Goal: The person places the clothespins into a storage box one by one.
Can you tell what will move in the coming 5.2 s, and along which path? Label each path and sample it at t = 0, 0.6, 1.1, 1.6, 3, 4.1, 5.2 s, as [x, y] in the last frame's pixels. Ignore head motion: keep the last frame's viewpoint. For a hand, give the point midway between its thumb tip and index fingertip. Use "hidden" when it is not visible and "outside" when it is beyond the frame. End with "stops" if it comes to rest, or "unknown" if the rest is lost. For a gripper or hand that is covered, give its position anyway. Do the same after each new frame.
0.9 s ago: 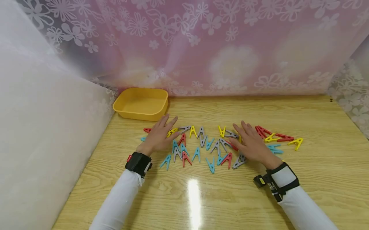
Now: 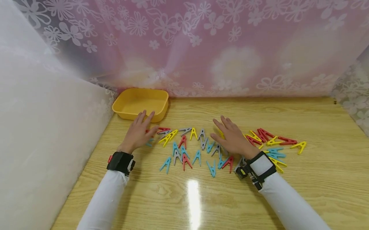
yellow plastic storage box: [141, 105] [141, 105] [141, 105] [143, 104] hidden [201, 105] [202, 105]
left hand: [158, 120] [148, 117] stops
right hand: [215, 127] [202, 127] [197, 128] [200, 127] unknown

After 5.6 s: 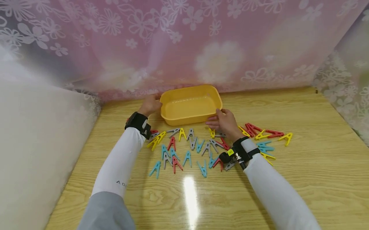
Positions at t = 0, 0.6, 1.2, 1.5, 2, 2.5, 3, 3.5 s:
left hand: [165, 100] [165, 108] [166, 110] [170, 117] [178, 124] [179, 124] [175, 106] [179, 102]
right hand: [219, 110] [219, 107] [212, 109] [214, 105] [217, 100] [218, 98] [227, 101] [219, 108]

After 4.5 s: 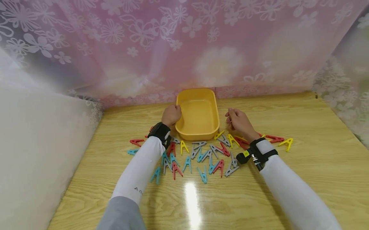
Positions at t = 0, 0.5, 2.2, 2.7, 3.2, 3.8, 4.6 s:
yellow clothespin: [288, 142] [288, 142] [288, 142] [286, 141] [287, 132] [240, 107] hidden
right hand: [230, 113] [244, 116] [289, 146] [285, 150] [288, 136] [243, 113] unknown

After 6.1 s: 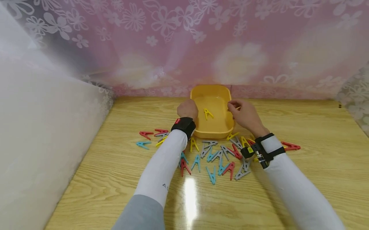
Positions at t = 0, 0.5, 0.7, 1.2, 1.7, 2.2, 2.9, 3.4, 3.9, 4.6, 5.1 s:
red clothespin: [291, 146] [291, 146] [291, 146] [291, 146] [291, 146] [292, 145] [287, 133] [252, 111] [223, 109] [215, 121] [217, 121]
right hand: [230, 104] [253, 109] [261, 113] [280, 126] [285, 142] [283, 145] [278, 132] [246, 112] [219, 111] [213, 118] [229, 113]

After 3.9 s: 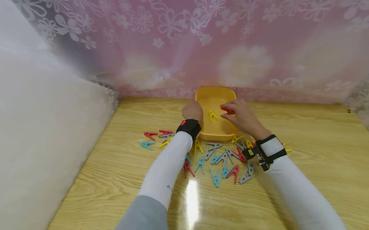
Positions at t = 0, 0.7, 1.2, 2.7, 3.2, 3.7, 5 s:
red clothespin: [228, 111] [219, 123] stops
yellow clothespin: [287, 151] [287, 151] [287, 151] [287, 151] [287, 151] [283, 149] [229, 115]
right hand: [224, 113] [218, 120] [234, 115] [289, 142] [286, 147] [288, 149] [235, 116]

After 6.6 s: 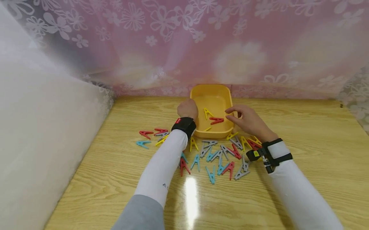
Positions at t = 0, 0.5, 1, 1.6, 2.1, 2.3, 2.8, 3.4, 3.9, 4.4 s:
red clothespin: [270, 136] [270, 136] [270, 136] [270, 136] [270, 135] [270, 132] [255, 118] [223, 115] [215, 128] [215, 128]
right hand: [228, 115] [247, 118] [265, 126] [270, 137] [272, 138] [273, 135] [259, 122] [228, 119] [229, 119] [246, 118]

